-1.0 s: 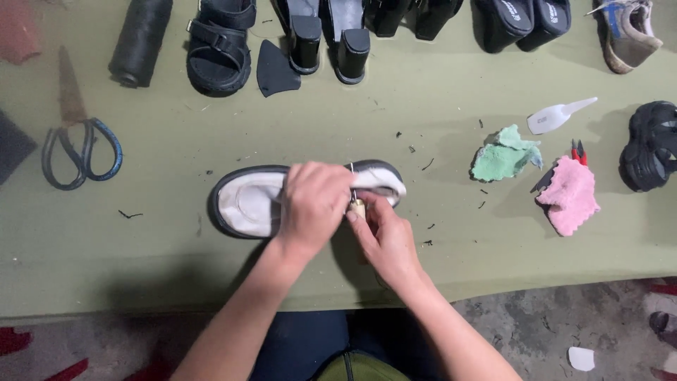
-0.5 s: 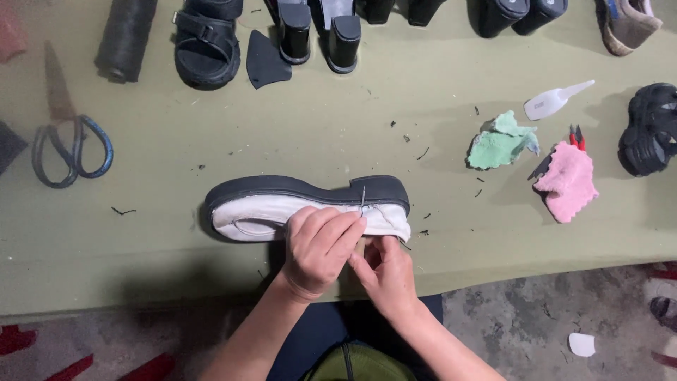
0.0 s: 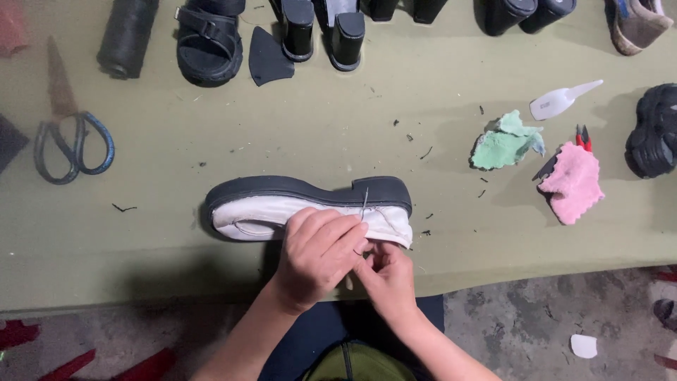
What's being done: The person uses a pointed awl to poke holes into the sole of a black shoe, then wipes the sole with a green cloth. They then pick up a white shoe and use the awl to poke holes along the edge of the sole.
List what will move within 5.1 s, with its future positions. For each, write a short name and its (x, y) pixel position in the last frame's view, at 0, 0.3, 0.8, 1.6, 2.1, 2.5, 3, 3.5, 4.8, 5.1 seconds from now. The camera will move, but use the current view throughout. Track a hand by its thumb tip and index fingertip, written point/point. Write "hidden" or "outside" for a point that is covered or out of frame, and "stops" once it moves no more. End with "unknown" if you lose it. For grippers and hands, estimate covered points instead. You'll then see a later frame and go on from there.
strand of black thread: (359, 252) (363, 215) (365, 194) (370, 183) (341, 195) (346, 189) hidden hidden hidden (338, 216)
left hand: (365, 233)/(365, 228) (357, 213)/(366, 206) (363, 158)/(366, 179) (376, 149)/(386, 157) (320, 163)/(335, 172) (345, 158)/(362, 162) (334, 236)/(373, 218) (320, 207)/(336, 193) (328, 189)/(343, 203) (335, 181)/(364, 182)

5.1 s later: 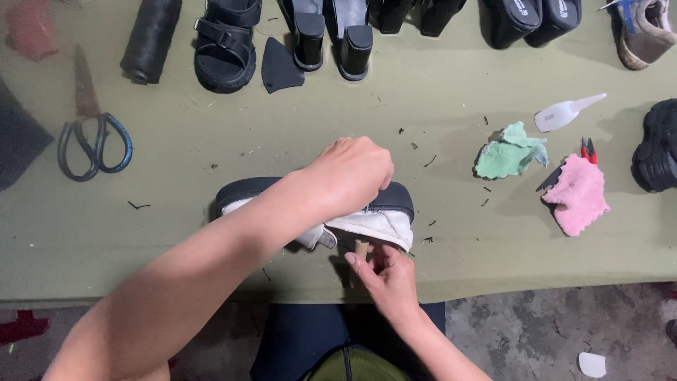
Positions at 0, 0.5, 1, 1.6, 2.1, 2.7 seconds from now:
strand of black thread: (344, 217) hidden hidden (321, 216) hidden hidden
left hand: (342, 182)/(370, 185) (319, 183)/(330, 191) (357, 173)/(369, 187) (344, 173)/(345, 192) (328, 198)/(350, 203) (338, 204)/(341, 217)

